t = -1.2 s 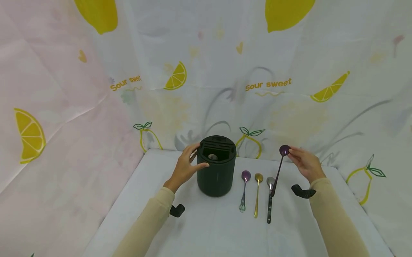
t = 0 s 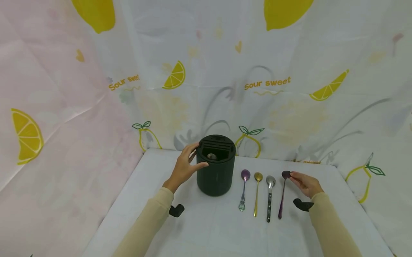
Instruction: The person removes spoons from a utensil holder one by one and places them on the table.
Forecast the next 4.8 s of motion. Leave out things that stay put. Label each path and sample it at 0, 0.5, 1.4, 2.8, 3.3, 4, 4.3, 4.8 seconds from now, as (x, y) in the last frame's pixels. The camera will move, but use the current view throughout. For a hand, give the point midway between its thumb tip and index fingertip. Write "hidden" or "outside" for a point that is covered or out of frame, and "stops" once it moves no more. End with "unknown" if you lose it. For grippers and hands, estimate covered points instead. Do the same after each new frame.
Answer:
right hand: (289, 173) (288, 179) (288, 183) (292, 173) (279, 159) (250, 152) (233, 156) (219, 154)

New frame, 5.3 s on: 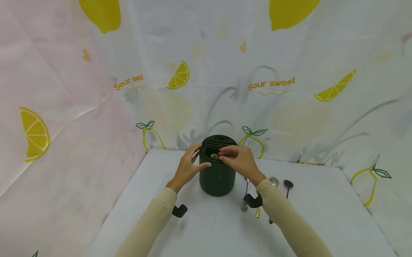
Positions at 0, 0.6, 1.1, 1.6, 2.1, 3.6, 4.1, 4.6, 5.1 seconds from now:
plain silver spoon: (214, 156) (214, 156) (217, 154) (219, 148) (225, 140) (255, 131) (269, 144) (284, 155) (293, 169)
right hand: (216, 155) (214, 156) (216, 152) (220, 143) (225, 135) (265, 117) (277, 125) (290, 136) (301, 150)

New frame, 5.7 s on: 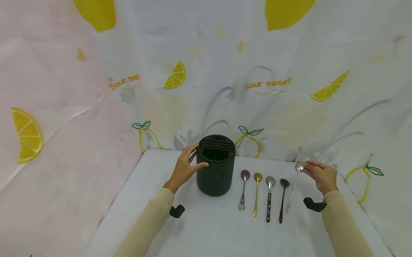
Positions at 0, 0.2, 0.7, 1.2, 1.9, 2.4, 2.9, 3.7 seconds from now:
plain silver spoon: (295, 183) (295, 189) (297, 197) (297, 200) stops
right hand: (303, 163) (303, 168) (303, 180) (302, 184) (301, 187) (298, 187) (306, 188) (328, 198)

